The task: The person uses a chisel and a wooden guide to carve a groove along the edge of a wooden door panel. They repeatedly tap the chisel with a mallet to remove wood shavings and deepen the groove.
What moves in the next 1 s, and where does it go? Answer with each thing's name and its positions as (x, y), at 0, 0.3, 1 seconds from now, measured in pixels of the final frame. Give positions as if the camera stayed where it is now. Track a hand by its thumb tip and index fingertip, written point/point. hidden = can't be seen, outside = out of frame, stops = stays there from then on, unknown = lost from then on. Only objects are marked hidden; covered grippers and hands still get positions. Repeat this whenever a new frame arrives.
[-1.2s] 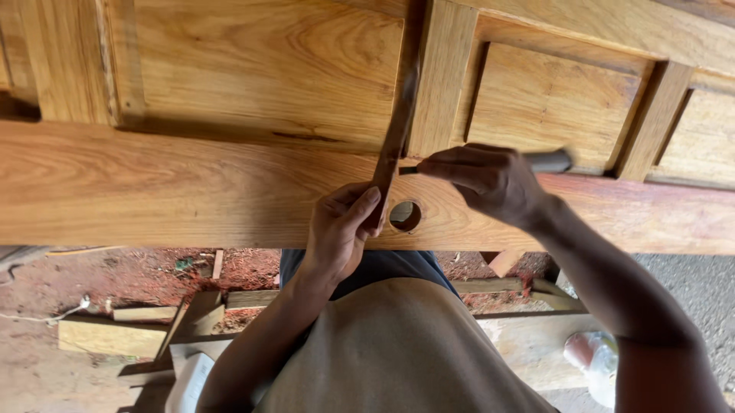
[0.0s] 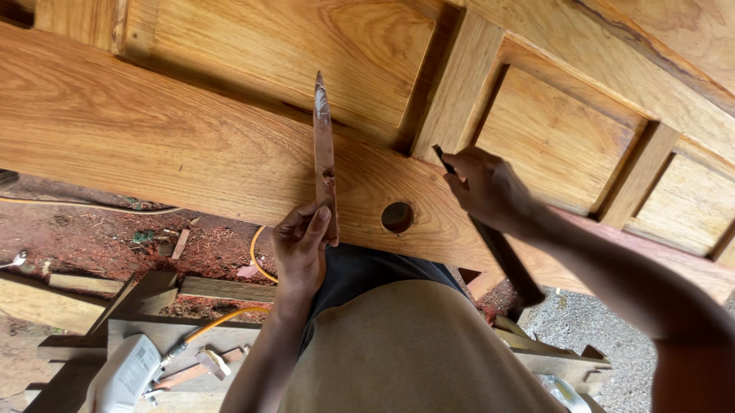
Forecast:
pointed wooden stick: (325, 161) (327, 154) (170, 250)
dark metal chisel: (488, 229) (481, 251) (454, 278)
left hand: (325, 209)/(328, 203) (327, 206)/(328, 198) (199, 288)/(207, 289)
right hand: (450, 178)/(439, 162) (435, 198)/(428, 185) (420, 243)/(410, 223)

